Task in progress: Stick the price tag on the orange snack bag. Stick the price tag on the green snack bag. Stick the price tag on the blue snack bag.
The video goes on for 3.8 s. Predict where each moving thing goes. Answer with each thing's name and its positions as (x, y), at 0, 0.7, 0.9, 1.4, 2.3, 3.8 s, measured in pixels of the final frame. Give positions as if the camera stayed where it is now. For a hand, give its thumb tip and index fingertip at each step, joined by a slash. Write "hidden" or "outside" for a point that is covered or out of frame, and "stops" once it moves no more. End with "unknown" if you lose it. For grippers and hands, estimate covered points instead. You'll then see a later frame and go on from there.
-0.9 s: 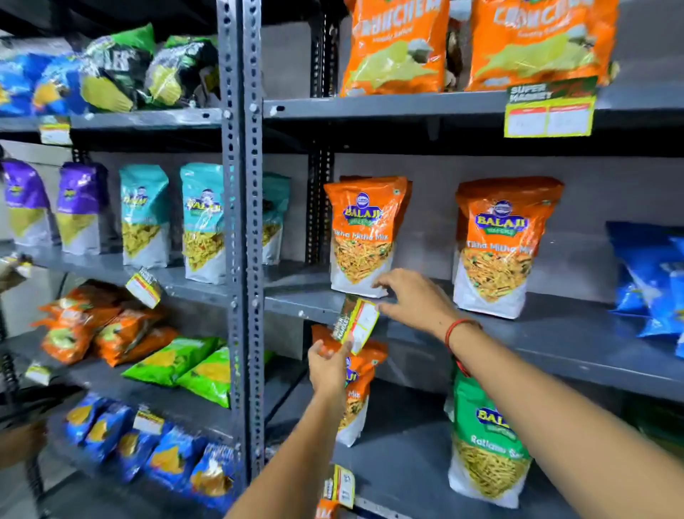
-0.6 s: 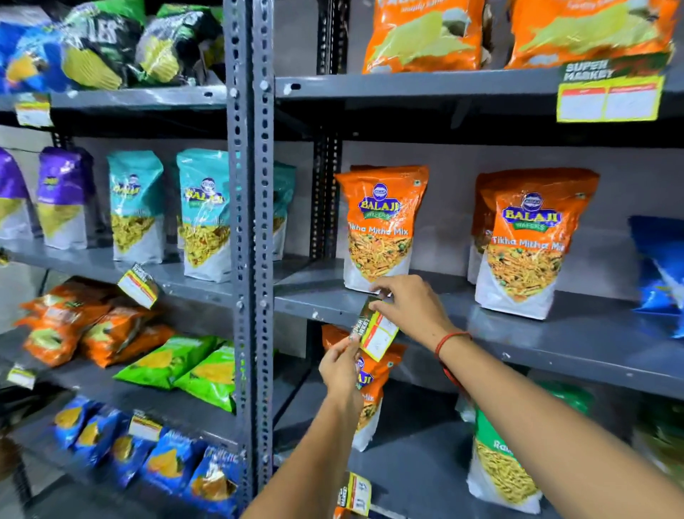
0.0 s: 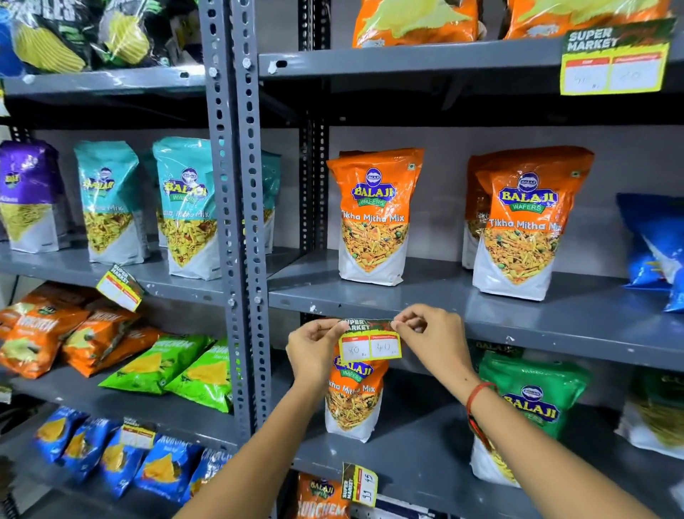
yellow price tag marked 80/40: (370, 340) (364, 328) (372, 327) (364, 328) stops
left hand: (346, 325)/(342, 326) (344, 304)/(317, 313) (362, 300)/(348, 302) (635, 299)/(633, 283) outside outside
right hand: (394, 325)/(398, 328) (396, 311)/(414, 316) (426, 316)/(443, 319) (668, 353)/(681, 358) outside outside

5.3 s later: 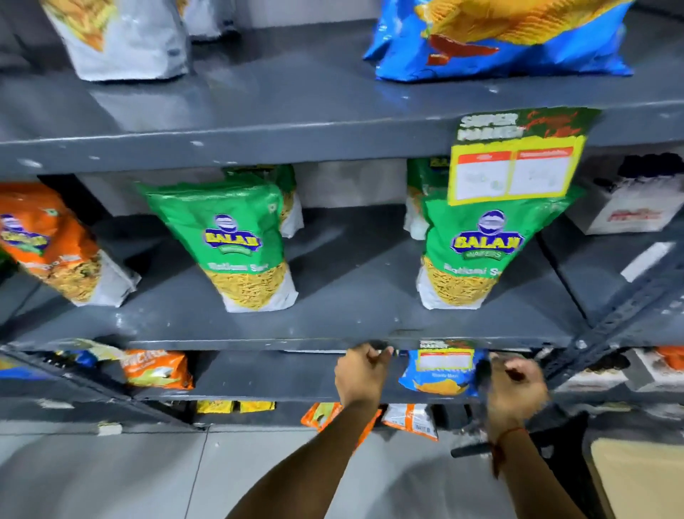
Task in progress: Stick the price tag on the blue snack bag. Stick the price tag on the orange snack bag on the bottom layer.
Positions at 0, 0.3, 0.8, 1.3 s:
yellow supermarket price tag: (445, 356) (430, 358) hidden hidden
left hand: (390, 346)/(372, 372) (252, 384)/(257, 414) (97, 386)/(98, 377) (101, 360)/(98, 361)
right hand: (499, 356)/(502, 358) (364, 339)/(370, 343) (79, 354)/(75, 322) (83, 341)/(76, 328)

